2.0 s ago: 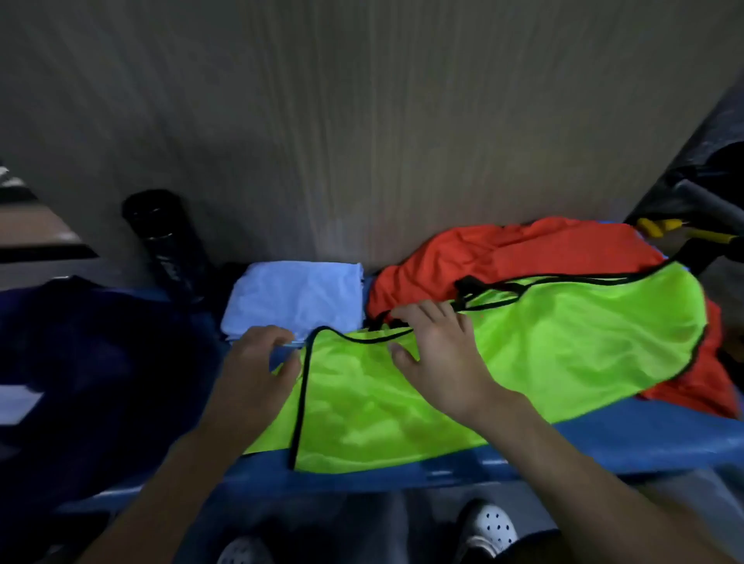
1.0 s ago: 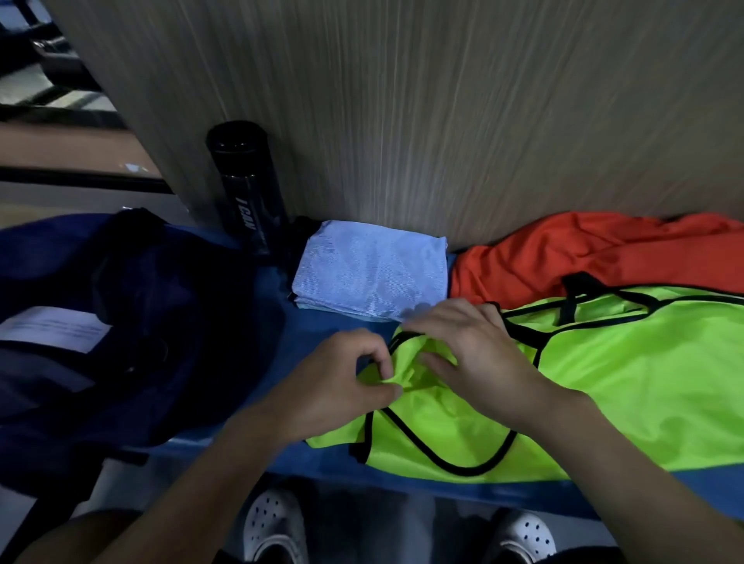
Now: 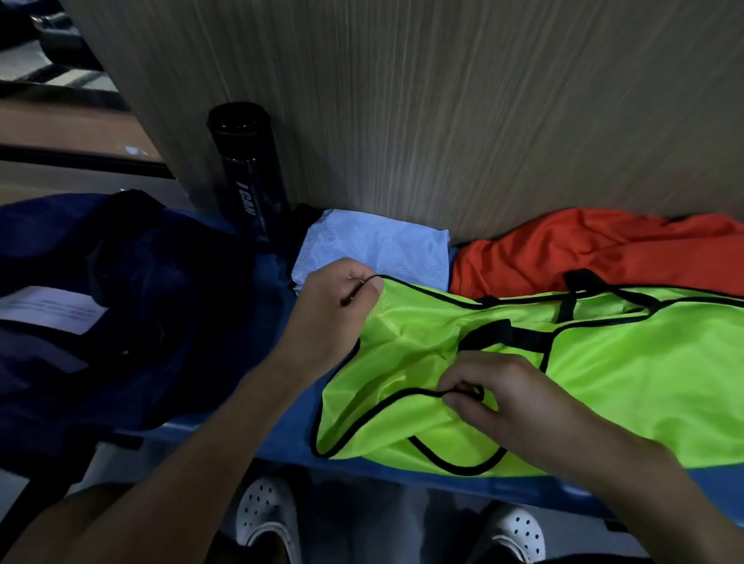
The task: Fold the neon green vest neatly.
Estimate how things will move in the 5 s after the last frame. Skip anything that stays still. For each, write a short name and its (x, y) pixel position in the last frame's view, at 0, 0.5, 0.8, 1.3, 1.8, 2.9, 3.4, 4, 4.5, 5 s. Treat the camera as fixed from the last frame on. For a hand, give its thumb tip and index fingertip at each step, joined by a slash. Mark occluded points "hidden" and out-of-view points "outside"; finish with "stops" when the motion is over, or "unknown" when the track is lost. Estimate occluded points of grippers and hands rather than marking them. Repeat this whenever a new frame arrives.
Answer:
neon green vest: (558, 378) (572, 380) (580, 380) (600, 388) (601, 385) (637, 397) (613, 387) (622, 391) (546, 432) (527, 413)
left hand: (375, 280)/(371, 292) (426, 317)/(422, 306) (413, 311)/(408, 319) (448, 365)/(442, 340) (428, 328)/(433, 324) (478, 379)/(473, 344) (416, 344)/(396, 348) (375, 297)/(389, 302) (350, 345)/(344, 353) (284, 337)/(293, 313)
right hand: (440, 397)/(436, 397) (454, 317)/(448, 317) (453, 320)/(454, 314) (460, 349)/(456, 343) (478, 463)/(471, 445) (482, 374)/(482, 351) (505, 394)/(491, 382) (496, 365)/(484, 356) (345, 328)/(342, 317) (423, 380)/(416, 350)

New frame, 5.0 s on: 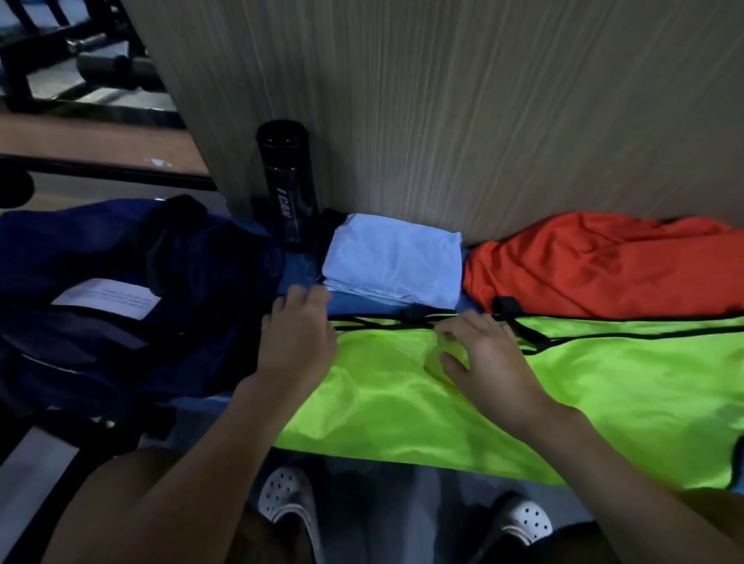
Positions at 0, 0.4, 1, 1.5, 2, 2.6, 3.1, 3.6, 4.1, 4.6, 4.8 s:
neon green vest: (535, 390) (485, 406) (533, 383) (555, 379) (520, 395) (592, 404) (608, 395) (604, 394) (563, 402) (491, 410) (499, 409)
left hand: (319, 323)/(326, 302) (391, 358)/(392, 335) (392, 373)/(382, 324) (404, 370)/(393, 326) (515, 363)/(516, 332) (736, 337)/(734, 318) outside (734, 325)/(743, 315) (659, 317)/(695, 317) (525, 324)/(562, 314) (618, 346)/(636, 319)
right hand: (442, 361)/(436, 335) (475, 352)/(473, 344) (442, 377)/(450, 351) (469, 371)/(475, 348) (543, 354)/(545, 337) (737, 395)/outside outside outside (722, 393)/(729, 376) (627, 394)/(621, 379) (635, 389)/(654, 384)

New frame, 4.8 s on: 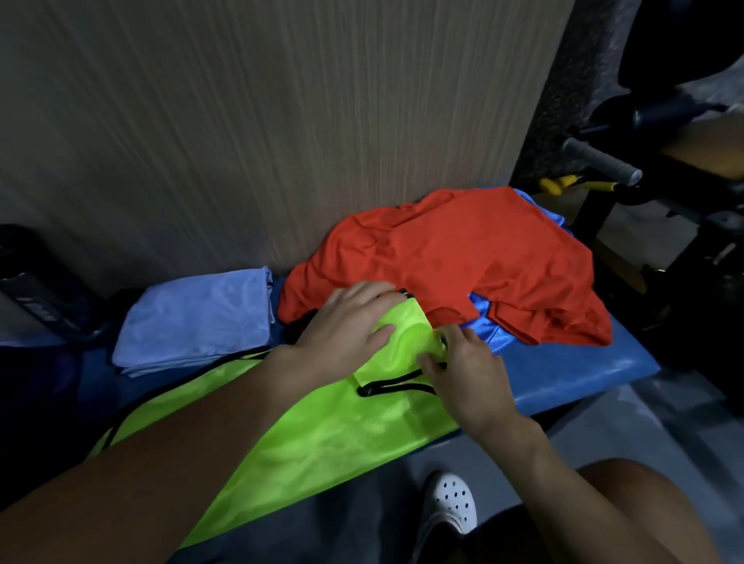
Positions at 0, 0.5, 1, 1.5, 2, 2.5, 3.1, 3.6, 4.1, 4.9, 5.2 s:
neon green vest: (314, 424) (327, 417) (311, 424) (277, 443) (232, 461) (200, 463) (310, 417) (313, 410) (326, 422) (315, 407) (357, 356)
left hand: (392, 323)/(402, 294) (398, 288)/(393, 288) (357, 312)/(357, 305) (98, 486)/(67, 513) (91, 518)/(85, 532) (56, 511)/(27, 507) (290, 418)/(286, 404) (311, 423)/(301, 396) (378, 326)/(413, 298) (374, 313)/(381, 306) (378, 249)/(388, 245)
right hand: (420, 353)/(437, 341) (443, 359)/(458, 372) (398, 339)/(416, 320) (163, 416)/(157, 400) (134, 428)/(127, 419) (124, 390)/(102, 390) (306, 345)/(281, 353) (297, 364)/(293, 351) (418, 351)/(436, 372) (400, 363)/(409, 361) (430, 299)/(432, 288)

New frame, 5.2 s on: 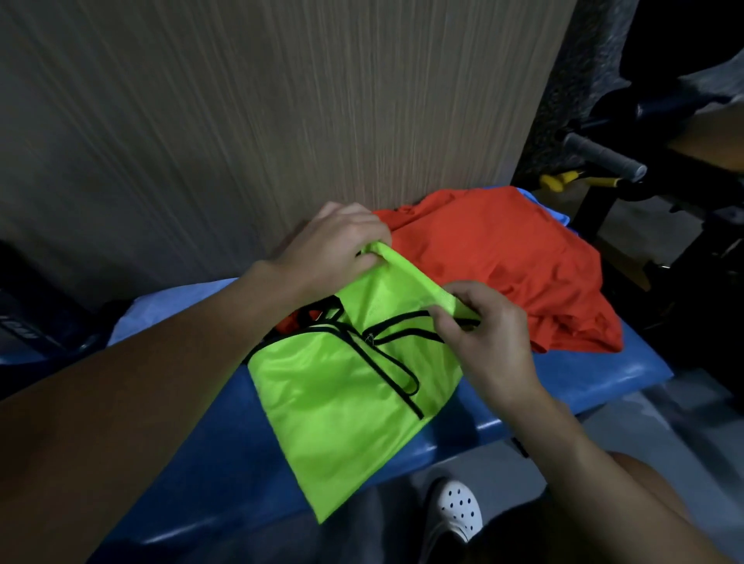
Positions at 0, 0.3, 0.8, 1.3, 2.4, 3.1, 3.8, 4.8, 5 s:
neon green vest: (355, 372) (327, 395) (317, 389) (331, 391) (327, 419) (315, 430) (288, 434) (179, 325) (162, 328)
left hand: (375, 256)/(386, 251) (300, 323)/(319, 310) (252, 388)/(272, 355) (262, 410)/(275, 384) (325, 444)/(306, 383) (290, 426)/(272, 379) (277, 435)/(245, 361) (165, 321)/(177, 293) (169, 324)/(177, 294)
right hand: (431, 310)/(433, 298) (363, 382)/(361, 359) (263, 472)/(274, 435) (324, 490)/(322, 442) (346, 413)/(355, 367) (354, 400)/(379, 311) (348, 378)/(358, 295) (237, 302)/(249, 261) (177, 322)/(198, 290)

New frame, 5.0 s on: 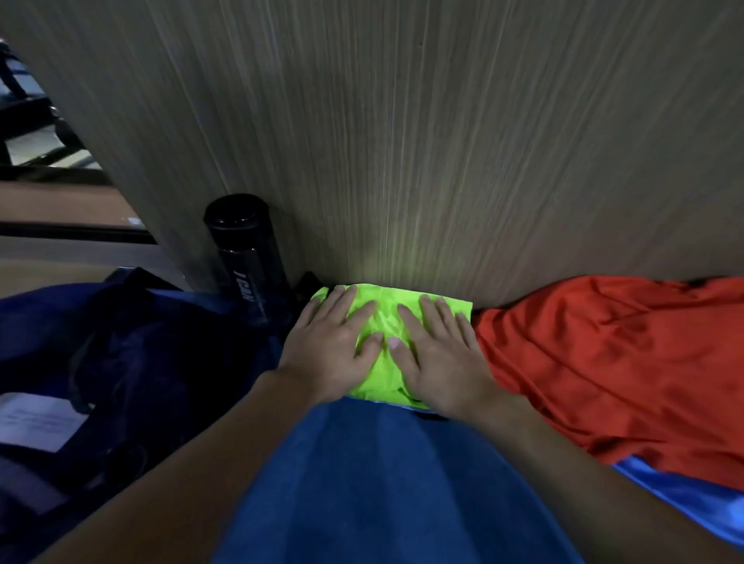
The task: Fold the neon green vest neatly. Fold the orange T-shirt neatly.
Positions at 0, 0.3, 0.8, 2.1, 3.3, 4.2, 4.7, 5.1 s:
orange T-shirt: (634, 366) (634, 366) (634, 366) (720, 408) outside outside outside outside
left hand: (377, 334)/(374, 297) (372, 339)/(363, 298) (479, 319)/(462, 301) outside unknown
right hand: (394, 339)/(400, 302) (393, 350)/(401, 311) (553, 351)/(555, 330) unknown

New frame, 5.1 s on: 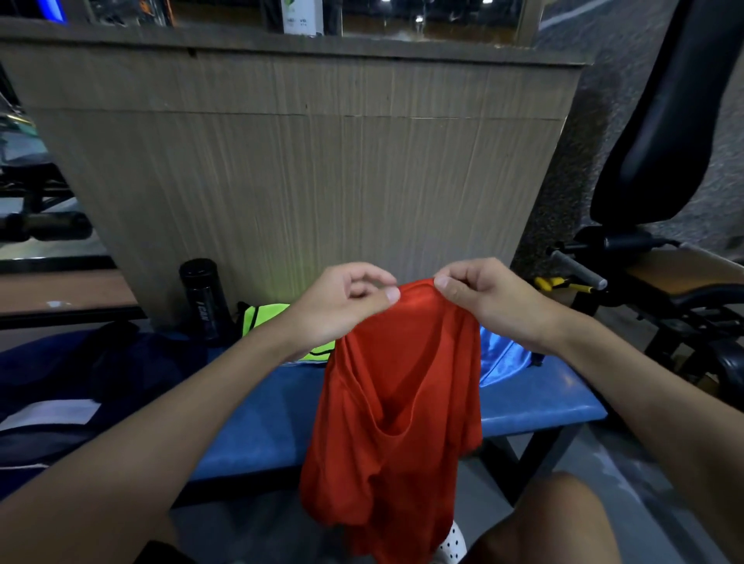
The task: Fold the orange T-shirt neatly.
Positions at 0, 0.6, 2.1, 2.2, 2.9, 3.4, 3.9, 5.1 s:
orange T-shirt: (395, 419) (406, 395) (398, 388) (398, 388) (402, 387) (414, 390) (389, 387) (421, 359)
left hand: (392, 295)/(397, 287) (351, 287)/(361, 299) (346, 267)/(329, 291) (336, 266)/(331, 280) (343, 255)/(313, 290) (401, 269)/(392, 292) (397, 279)/(406, 276) (361, 311)/(362, 315)
right hand: (433, 276)/(432, 302) (475, 245)/(465, 264) (497, 257)/(490, 270) (497, 256)/(489, 271) (489, 252)/(492, 270) (417, 275)/(420, 277) (416, 282)/(389, 267) (446, 220)/(448, 231)

